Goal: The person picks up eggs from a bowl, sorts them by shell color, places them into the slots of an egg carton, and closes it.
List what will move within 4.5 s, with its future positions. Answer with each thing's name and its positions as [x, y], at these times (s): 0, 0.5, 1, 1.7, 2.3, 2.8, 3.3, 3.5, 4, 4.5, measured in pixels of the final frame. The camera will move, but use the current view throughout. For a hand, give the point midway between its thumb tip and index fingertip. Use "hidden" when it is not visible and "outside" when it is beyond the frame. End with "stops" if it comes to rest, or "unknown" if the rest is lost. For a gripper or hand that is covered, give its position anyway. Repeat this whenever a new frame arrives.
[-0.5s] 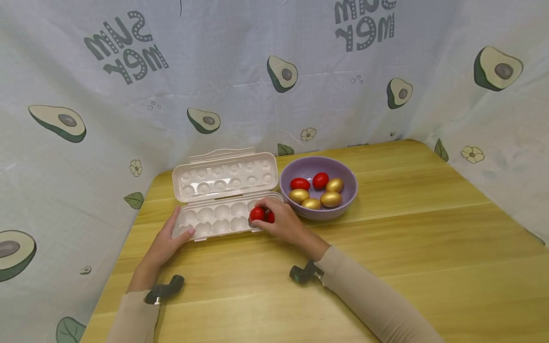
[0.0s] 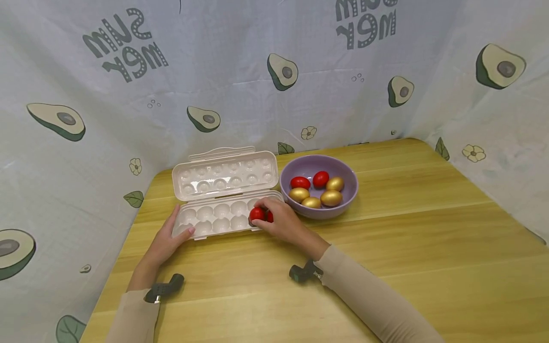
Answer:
right hand: [263, 216] [262, 216] [263, 217] [263, 217] [263, 215] [263, 212] [266, 202] [267, 198] [276, 188] [292, 176]

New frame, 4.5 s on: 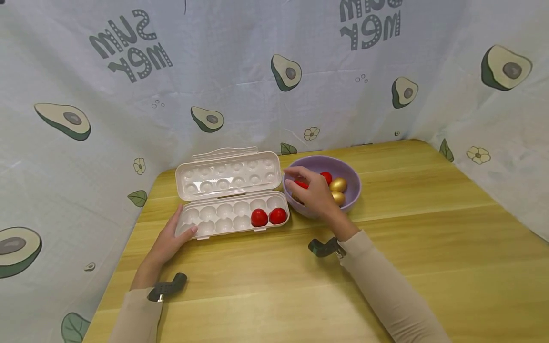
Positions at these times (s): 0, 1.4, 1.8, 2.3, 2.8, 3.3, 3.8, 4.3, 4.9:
right hand: [295, 177] [314, 167] [314, 166] [312, 169] [314, 172] [314, 177] [312, 178] [313, 182] [313, 183]

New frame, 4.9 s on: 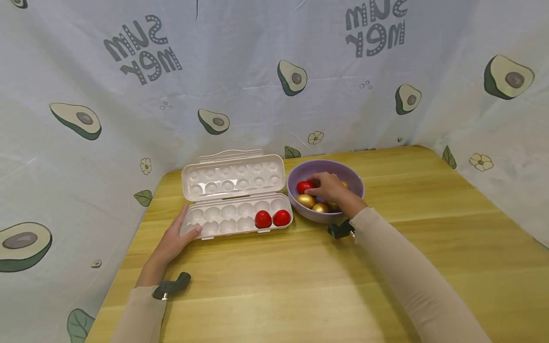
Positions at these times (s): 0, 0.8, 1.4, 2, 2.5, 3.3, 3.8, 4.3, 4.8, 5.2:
red egg: [305, 188] [305, 184] [305, 177] [304, 176] [291, 176] [274, 179] [271, 182] [263, 189] [258, 195] [254, 201]
right hand: [316, 187] [315, 184] [316, 177] [315, 174] [302, 175] [284, 178] [280, 181] [271, 188] [269, 192] [263, 199]

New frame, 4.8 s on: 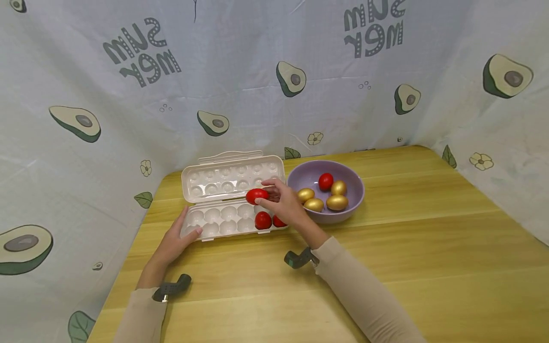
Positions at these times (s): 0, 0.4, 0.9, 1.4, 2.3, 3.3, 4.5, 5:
red egg: [257, 196] [254, 202] [249, 208] [248, 212] [246, 219] stops
right hand: [268, 193] [262, 200] [257, 206] [255, 210] [250, 218] stops

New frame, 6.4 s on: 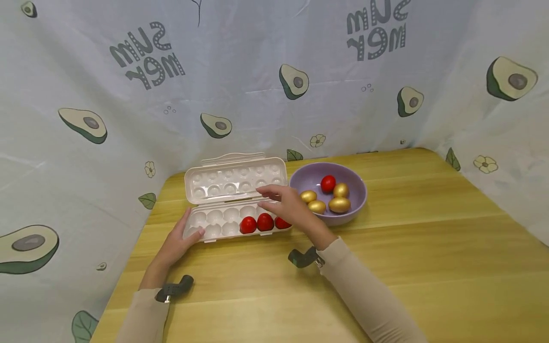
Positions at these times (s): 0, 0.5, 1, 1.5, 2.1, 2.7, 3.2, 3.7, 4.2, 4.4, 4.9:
right hand: [266, 199] [284, 186] [306, 174] [317, 172] [328, 170] [334, 171] [333, 174] [332, 177] [329, 181] [329, 182] [328, 187]

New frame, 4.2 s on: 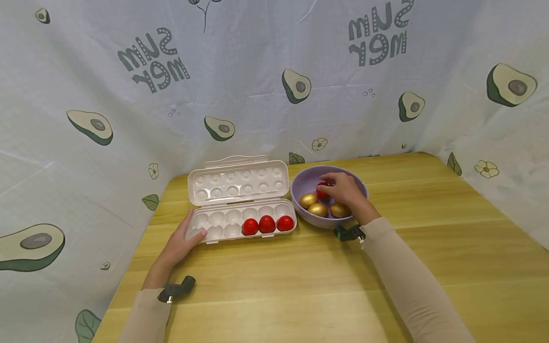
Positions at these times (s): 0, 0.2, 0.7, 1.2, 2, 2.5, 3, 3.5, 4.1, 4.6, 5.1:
red egg: [323, 191] [323, 190] [322, 192] [321, 193] [321, 192] [321, 189] [321, 186] [320, 183] [316, 179] [305, 178] [293, 179]
right hand: [330, 183] [330, 185] [329, 190] [329, 192] [328, 192] [328, 188] [327, 185] [327, 181] [323, 178] [312, 177] [300, 179]

